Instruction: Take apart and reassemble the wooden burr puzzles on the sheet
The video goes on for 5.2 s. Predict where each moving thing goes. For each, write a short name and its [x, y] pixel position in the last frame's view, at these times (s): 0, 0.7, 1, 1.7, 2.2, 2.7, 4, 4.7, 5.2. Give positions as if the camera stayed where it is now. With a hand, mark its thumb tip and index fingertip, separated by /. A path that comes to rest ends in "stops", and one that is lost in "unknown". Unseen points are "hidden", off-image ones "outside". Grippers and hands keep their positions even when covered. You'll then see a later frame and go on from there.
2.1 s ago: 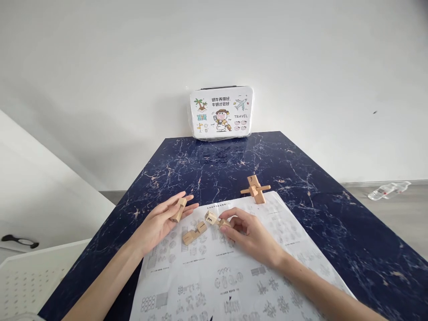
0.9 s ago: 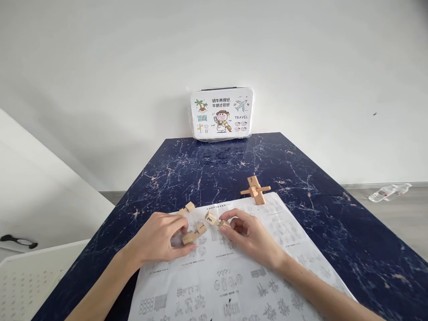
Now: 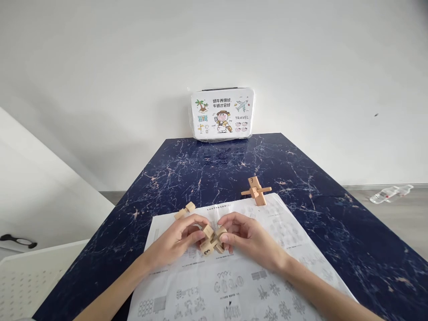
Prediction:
light notched wooden block marked 2: [185, 211] [185, 211] [185, 211] [185, 211] [203, 231] [204, 238] [222, 216] [217, 225] [217, 229]
light notched wooden block marked 3: [212, 243] [214, 249] [220, 251] [177, 195] [198, 211] [199, 211] [202, 214] [211, 219] [211, 220]
light notched wooden block marked 1: [212, 237] [223, 251] [224, 256] [183, 196] [202, 213] [201, 216] [203, 221] [210, 227] [209, 229]
left hand: [206, 230]/[211, 230] [212, 239]/[221, 234] [220, 255]/[224, 234] [178, 199]/[176, 190] [196, 209]/[200, 204] [196, 207]/[203, 210] [198, 214]/[204, 205] [207, 221]/[213, 211] [208, 226]/[216, 216]
right hand: [218, 234]/[218, 228] [218, 232]/[227, 237] [216, 235]/[229, 242] [223, 222]/[228, 237] [222, 230]/[221, 225] [217, 241]/[211, 237] [229, 214]/[227, 213] [225, 215]/[217, 211] [221, 219]/[215, 229]

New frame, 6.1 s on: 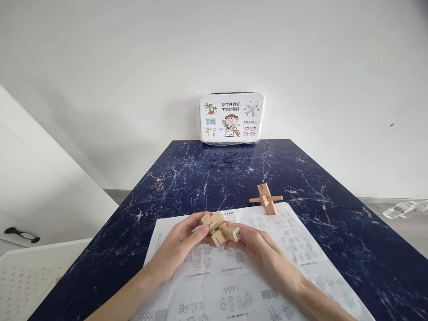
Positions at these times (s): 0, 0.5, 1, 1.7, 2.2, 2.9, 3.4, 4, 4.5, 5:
light notched wooden block marked 2: [229, 232] [228, 234] [225, 244] [225, 254] [225, 258] [225, 242] [225, 244] [289, 237] [293, 236] [293, 236]
light notched wooden block marked 3: [214, 222] [219, 228] [218, 233] [219, 244] [224, 250] [219, 239] [221, 243] [287, 234] [292, 234] [292, 234]
light notched wooden block marked 1: [215, 232] [219, 238] [216, 245] [218, 256] [224, 263] [223, 251] [225, 250] [289, 237] [292, 236] [292, 236]
left hand: [210, 224]/[219, 217] [216, 230]/[222, 220] [217, 234]/[224, 224] [221, 246]/[229, 237] [224, 263]/[234, 238] [230, 281]/[226, 229] [230, 278]/[227, 225] [215, 241]/[218, 232] [215, 240]/[216, 238] [216, 243]/[218, 243]
right hand: [239, 225]/[220, 227] [235, 230]/[224, 226] [229, 246]/[224, 246] [228, 261]/[224, 252] [229, 264]/[224, 243] [233, 245]/[229, 254] [232, 239]/[235, 270] [293, 235]/[294, 252] [296, 254]/[309, 271] [276, 314]/outside

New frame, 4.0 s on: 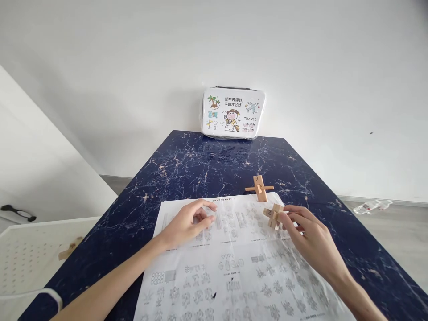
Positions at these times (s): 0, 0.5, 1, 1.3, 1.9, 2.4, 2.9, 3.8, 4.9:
light notched wooden block marked 2: [276, 217] [291, 222] stops
light notched wooden block marked 3: [274, 215] [290, 221] stops
light notched wooden block marked 1: [275, 218] [291, 223] stops
left hand: [216, 217]/[218, 211] [216, 216]/[216, 216] [217, 219]/[218, 220] [212, 272]/[216, 243] [216, 286]/[221, 247] [217, 274]/[222, 241] [218, 273]/[222, 240] [214, 266]/[224, 241] [211, 268]/[222, 246]
right hand: [280, 213]/[278, 228] [280, 227]/[288, 241] [262, 267]/[261, 277] [265, 268]/[262, 278] [275, 273]/[269, 281] [274, 276]/[270, 286] [264, 286]/[267, 301] [271, 284]/[296, 318] [289, 226]/[304, 243]

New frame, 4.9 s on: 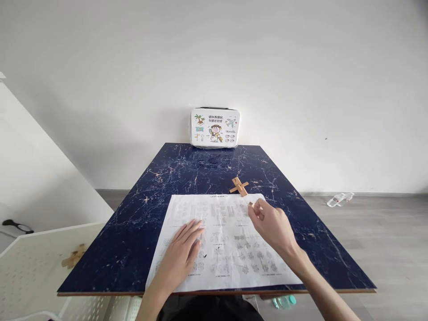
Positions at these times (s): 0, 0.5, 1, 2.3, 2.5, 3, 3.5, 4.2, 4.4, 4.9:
flat brown wooden slat marked 1: [239, 186] [230, 192] [218, 198] [198, 237] [199, 236] [203, 236] [204, 240] stops
flat brown wooden slat marked 2: [241, 185] [231, 192] [219, 201] [201, 243] stops
flat brown wooden slat marked 3: [239, 186] [236, 182] [218, 197] [198, 238] [199, 237] [195, 238] [195, 248] [192, 249] stops
left hand: [201, 243]/[208, 228] [201, 243]/[208, 228] [202, 244]/[206, 225] [203, 258]/[198, 223] [202, 259]/[198, 223] [202, 258]/[195, 223] [204, 260]/[197, 222] [202, 261]/[198, 221] [201, 262]/[198, 223] [206, 261]/[199, 221]
right hand: [250, 207]/[259, 216] [235, 191]/[238, 187] [228, 198]/[228, 202] [208, 236]/[206, 237] [209, 235]/[207, 238] [208, 236]/[207, 239] [210, 241]/[205, 241] [212, 244]/[204, 236] [214, 240]/[204, 233] [205, 240]/[202, 237]

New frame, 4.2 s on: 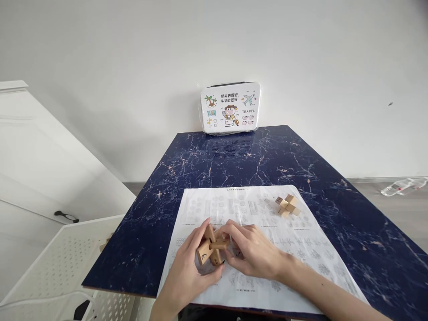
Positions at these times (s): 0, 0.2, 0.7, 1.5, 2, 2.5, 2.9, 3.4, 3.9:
flat brown wooden slat marked 2: [213, 247] [214, 248] [214, 248] [214, 249] [213, 249] [210, 235] [219, 230] stops
flat brown wooden slat marked 3: [205, 252] [206, 254] [204, 254] [203, 254] [200, 253] [209, 237] [209, 234] [210, 233] [213, 233]
left hand: [217, 265]/[210, 220] [216, 267]/[210, 222] [222, 268]/[211, 219] [226, 274]/[208, 217] [225, 277]/[208, 217] [201, 244]/[205, 221] [207, 238]/[210, 233] stops
right hand: [228, 248]/[218, 238] [231, 242]/[218, 234] [219, 244]/[216, 238] [221, 248]/[214, 243] [222, 250]/[215, 248] [229, 233]/[217, 231] [230, 226]/[224, 229] [227, 229]/[224, 232] [226, 232]/[223, 233]

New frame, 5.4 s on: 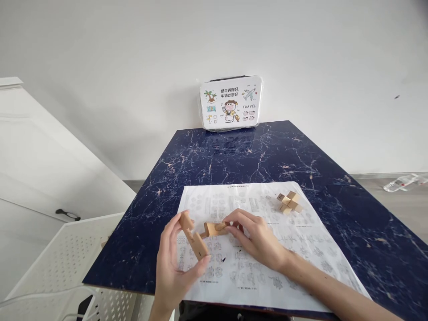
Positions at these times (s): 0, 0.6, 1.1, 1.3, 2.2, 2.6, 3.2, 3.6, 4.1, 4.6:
flat brown wooden slat marked 1: [194, 236] [201, 228] [202, 226] [203, 226] [203, 226] [203, 226] [203, 226] [204, 227] [204, 229] [204, 216]
flat brown wooden slat marked 2: [217, 229] [223, 213] [215, 246] [214, 247] [211, 253] [190, 245] [197, 237] [196, 238] [194, 243] [195, 224]
flat brown wooden slat marked 3: [209, 230] [218, 213] [209, 246] [209, 248] [211, 246] [231, 203] [222, 215] [213, 225] [209, 224] [204, 213]
left hand: [206, 248]/[182, 214] [209, 236]/[196, 210] [219, 257]/[208, 217] [216, 259]/[209, 221] [218, 260]/[205, 216] [205, 246]/[184, 213] [206, 237]/[195, 210] [206, 235]/[193, 210] [210, 238]/[201, 209] [208, 222]/[209, 200]
right hand: [228, 225]/[224, 227] [233, 209]/[232, 213] [219, 234]/[221, 236] [219, 235]/[221, 237] [221, 232]/[224, 236] [242, 198]/[242, 206] [229, 219]/[228, 214] [221, 239]/[215, 223] [225, 229]/[214, 227] [227, 229]/[215, 226]

